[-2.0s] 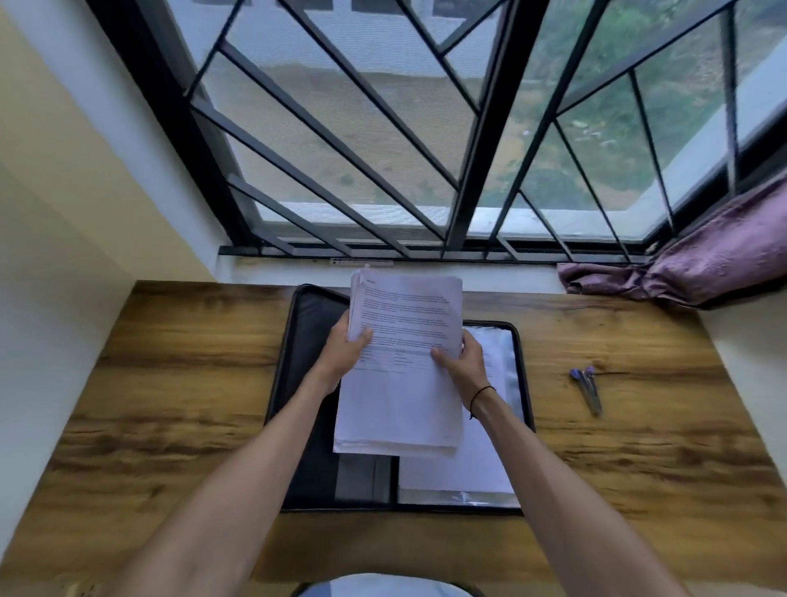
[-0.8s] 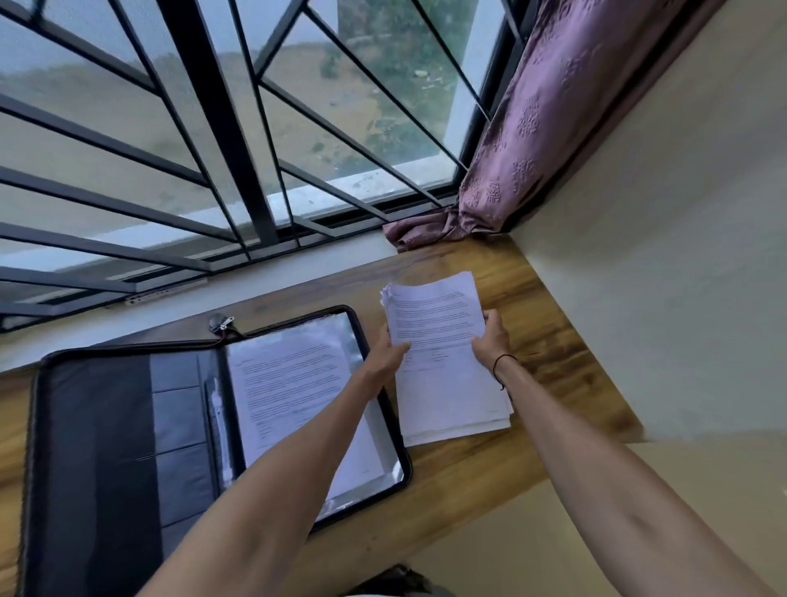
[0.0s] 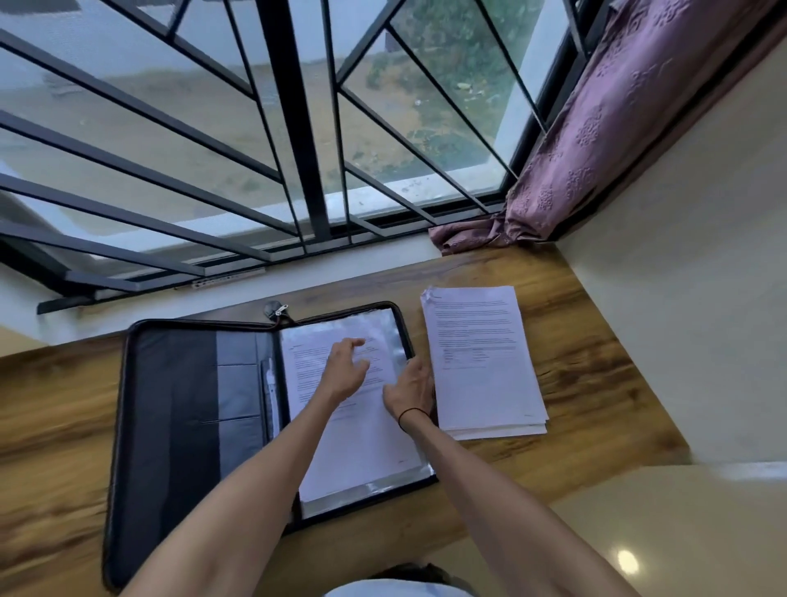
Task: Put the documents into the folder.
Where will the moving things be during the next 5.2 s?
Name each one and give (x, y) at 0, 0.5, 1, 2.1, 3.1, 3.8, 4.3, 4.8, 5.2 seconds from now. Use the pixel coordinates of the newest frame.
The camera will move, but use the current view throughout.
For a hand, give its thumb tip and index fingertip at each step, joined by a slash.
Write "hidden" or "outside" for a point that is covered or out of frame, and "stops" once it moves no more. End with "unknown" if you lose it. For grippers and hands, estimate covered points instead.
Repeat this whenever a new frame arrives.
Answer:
stapled printed document: (483, 359) (483, 359) (483, 359) (483, 359) (483, 359) (478, 359) (459, 361) (474, 359) (436, 352)
clear plastic sleeve holding a document: (357, 412) (350, 414) (322, 423) (215, 433) stops
left hand: (365, 359)/(361, 342) (364, 360)/(352, 345) (347, 350)/(339, 358) (262, 385)/(269, 367) (371, 403)/(367, 343) (369, 407)/(368, 343) (367, 405)/(367, 345) (370, 402)/(367, 352) (389, 356)/(365, 334)
right hand: (386, 387)/(410, 368) (384, 376)/(393, 374) (347, 371)/(351, 372) (276, 417)/(269, 408) (460, 352)/(472, 335) (483, 357)/(522, 342) (493, 335)/(499, 333) (519, 334)/(513, 328) (470, 319)/(468, 318)

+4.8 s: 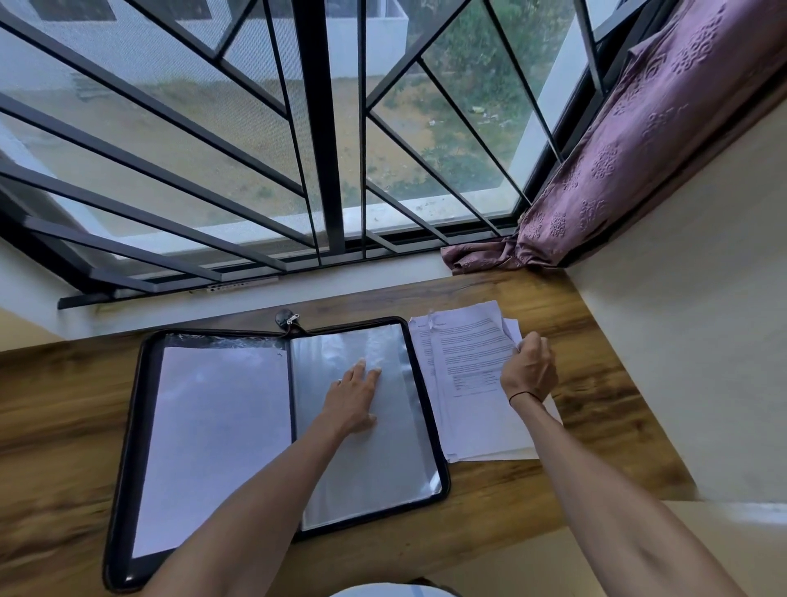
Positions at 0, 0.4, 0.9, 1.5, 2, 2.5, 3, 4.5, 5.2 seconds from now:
stapled printed document: (481, 379) (444, 370) (412, 374) (366, 374) (392, 335) (396, 334) (403, 319) (346, 280) (333, 319)
clear plastic sleeve: (369, 433) (369, 433) (369, 433) (369, 433) (369, 433) (369, 433) (348, 407) (348, 411) (352, 413)
left hand: (375, 416)/(375, 366) (397, 371)/(374, 348) (393, 337)/(397, 332) (362, 328)/(366, 333) (334, 353)/(319, 334) (351, 370)/(329, 347) (353, 340)/(342, 322) (332, 339)/(325, 338) (315, 317)/(319, 320)
right hand: (527, 357)/(521, 351) (479, 340)/(477, 338) (419, 335)/(422, 328) (367, 350)/(366, 339) (398, 319)/(404, 318) (407, 319)/(413, 316) (413, 303)/(419, 301) (360, 267)/(367, 265) (327, 303)/(348, 294)

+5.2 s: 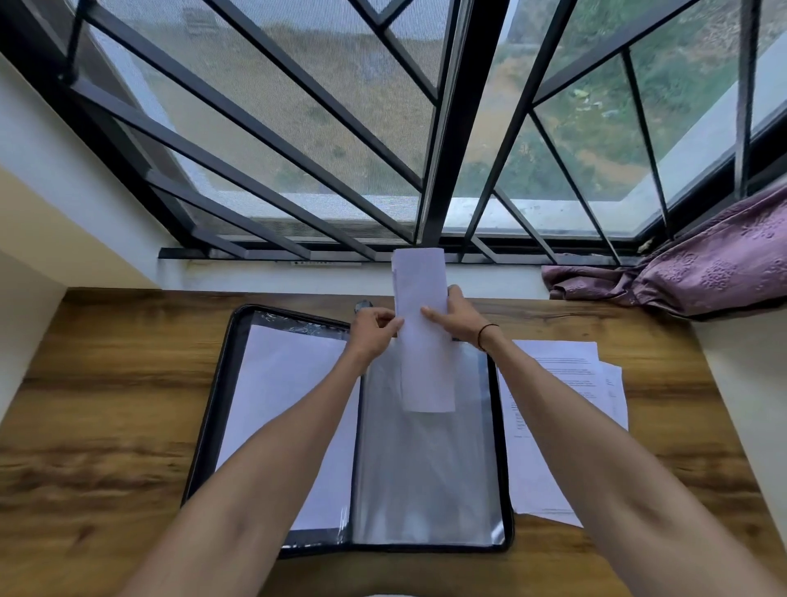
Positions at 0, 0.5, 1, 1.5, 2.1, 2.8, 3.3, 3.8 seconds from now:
stapled printed document: (423, 331) (425, 351) (423, 336) (418, 341) (413, 342) (423, 333) (421, 358) (420, 365)
left hand: (399, 320)/(403, 323) (410, 314)/(404, 328) (403, 312)/(404, 313) (400, 310)/(398, 310) (372, 317)/(367, 280) (386, 357)/(387, 335) (378, 313)/(359, 290) (377, 317)/(371, 278)
right hand: (418, 310)/(438, 301) (392, 300)/(443, 287) (393, 301)/(427, 312) (401, 303)/(436, 286) (447, 310)/(448, 295) (470, 304)/(471, 288) (468, 325)/(471, 309) (465, 327)/(454, 288)

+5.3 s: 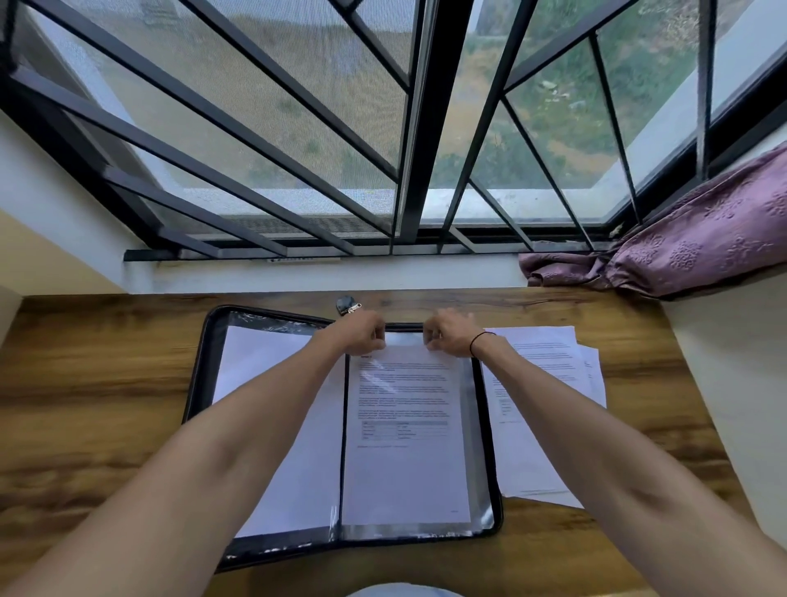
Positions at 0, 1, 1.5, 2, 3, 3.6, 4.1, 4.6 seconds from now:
stapled printed document: (406, 427) (406, 439) (293, 459) (276, 423) stops
stapled printed document: (550, 375) (550, 375) (550, 375) (550, 375) (550, 375) (550, 375) (550, 375) (527, 406)
clear plastic sleeve: (412, 431) (407, 438) (294, 452) (275, 419) stops
clear plastic sleeve: hidden hidden (414, 433) (414, 433) (414, 433) (414, 433) (424, 445) (472, 492)
left hand: (384, 342)/(378, 340) (404, 361)/(388, 356) (324, 369)/(320, 354) (250, 381)/(249, 335) (377, 424)/(387, 373) (415, 358)/(416, 344) (425, 353)/(424, 347) (456, 357)/(455, 347)
right hand: (433, 343)/(430, 346) (422, 374)/(422, 376) (343, 352)/(318, 383) (383, 377)/(386, 357) (422, 370)/(431, 352) (450, 351)/(447, 343) (454, 342)/(468, 328) (537, 366)/(571, 356)

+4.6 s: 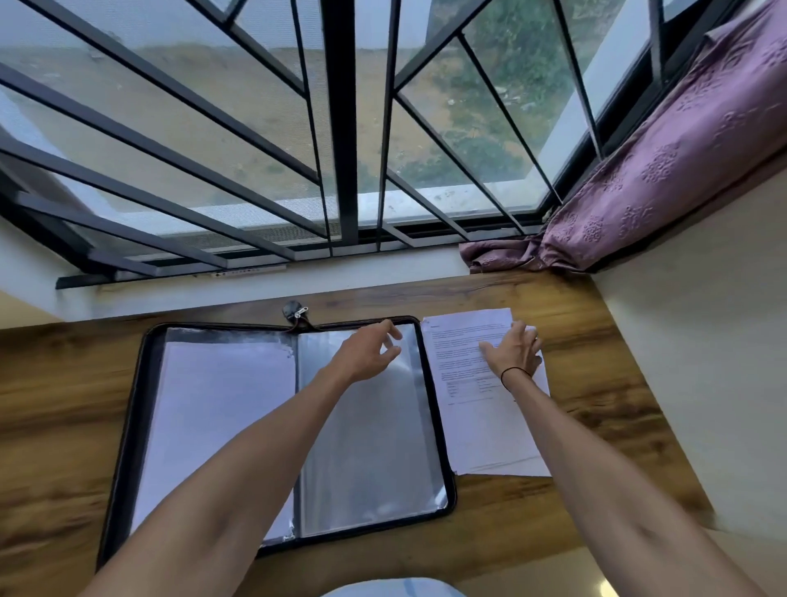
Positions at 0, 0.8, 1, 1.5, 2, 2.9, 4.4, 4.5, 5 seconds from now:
stapled printed document: (482, 389) (466, 368) (464, 353) (415, 355) (415, 356) (397, 369) (426, 276) (430, 267) (411, 247)
clear plastic sleeve: (369, 428) (369, 428) (369, 428) (369, 428) (369, 428) (369, 428) (342, 418) (336, 416) (330, 408)
left hand: (398, 346)/(398, 337) (399, 332)/(392, 324) (395, 313)/(392, 327) (375, 326)/(377, 325) (387, 329)/(383, 325) (378, 336)/(375, 334) (367, 344)/(365, 334) (366, 334)/(365, 331) (368, 336)/(366, 342)
right hand: (480, 347)/(512, 334) (487, 305)/(500, 306) (487, 291)/(496, 289) (443, 285)/(435, 306) (451, 296)/(460, 293) (422, 320)/(422, 332) (444, 255)/(452, 256) (449, 248)/(458, 252) (435, 234)/(448, 236)

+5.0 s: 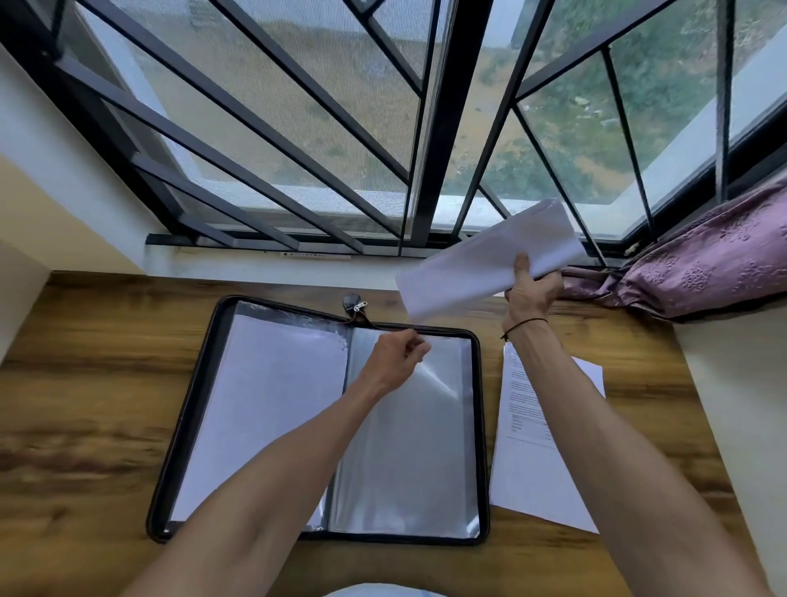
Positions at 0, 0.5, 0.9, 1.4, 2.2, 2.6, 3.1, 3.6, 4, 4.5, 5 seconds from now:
stapled printed document: (488, 262) (459, 287) (432, 314) (412, 328) (404, 339) (407, 357) (399, 372) (398, 404) (396, 422) (403, 431) (399, 436)
clear plastic sleeve: (408, 431) (406, 433) (402, 433) (400, 430) (400, 429) (396, 432) (397, 436) (398, 434) (397, 439) (403, 440) (392, 463)
left hand: (424, 345)/(421, 349) (424, 340)/(422, 347) (416, 322)/(412, 314) (388, 312)/(390, 326) (411, 334)/(415, 332) (425, 348)/(424, 338) (400, 333)/(402, 314) (386, 355)/(384, 316) (390, 353)/(386, 333) (381, 342)/(379, 321) (385, 362)/(377, 357)
right hand: (515, 253)/(529, 257) (480, 275)/(491, 278) (445, 286)/(461, 274) (426, 283)/(424, 296) (440, 300)/(436, 289) (436, 324)/(439, 308) (446, 305)/(430, 297) (420, 338)/(425, 327) (425, 354)/(422, 342) (424, 352)/(422, 344) (423, 395)/(427, 401)

